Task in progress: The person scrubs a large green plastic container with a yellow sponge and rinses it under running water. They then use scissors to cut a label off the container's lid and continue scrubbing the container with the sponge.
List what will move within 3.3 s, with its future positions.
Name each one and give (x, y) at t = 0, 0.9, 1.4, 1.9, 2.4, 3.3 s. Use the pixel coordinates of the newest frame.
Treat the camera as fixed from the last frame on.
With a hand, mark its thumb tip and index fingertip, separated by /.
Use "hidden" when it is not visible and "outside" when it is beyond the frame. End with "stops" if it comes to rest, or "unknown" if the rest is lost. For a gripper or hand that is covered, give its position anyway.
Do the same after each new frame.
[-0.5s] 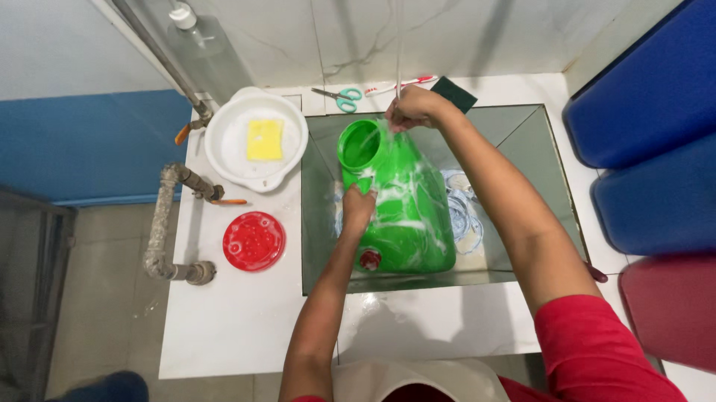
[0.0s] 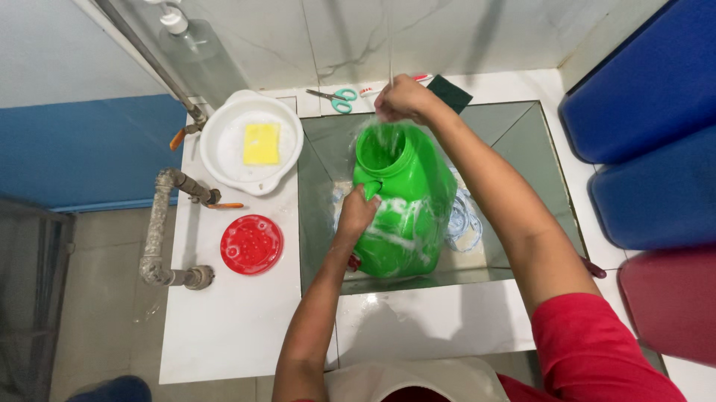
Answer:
large green plastic container: (401, 201) (426, 178) (416, 172) (414, 178) (404, 191) (391, 198)
left hand: (378, 197)/(368, 187) (422, 157)/(418, 138) (408, 143)/(399, 126) (414, 148)/(408, 118) (394, 187)/(377, 173) (352, 184)/(341, 190)
right hand: (383, 93)/(378, 101) (378, 96)/(374, 106) (388, 108)/(385, 117) (386, 108)/(377, 115) (386, 111)/(384, 120) (384, 112)/(381, 125)

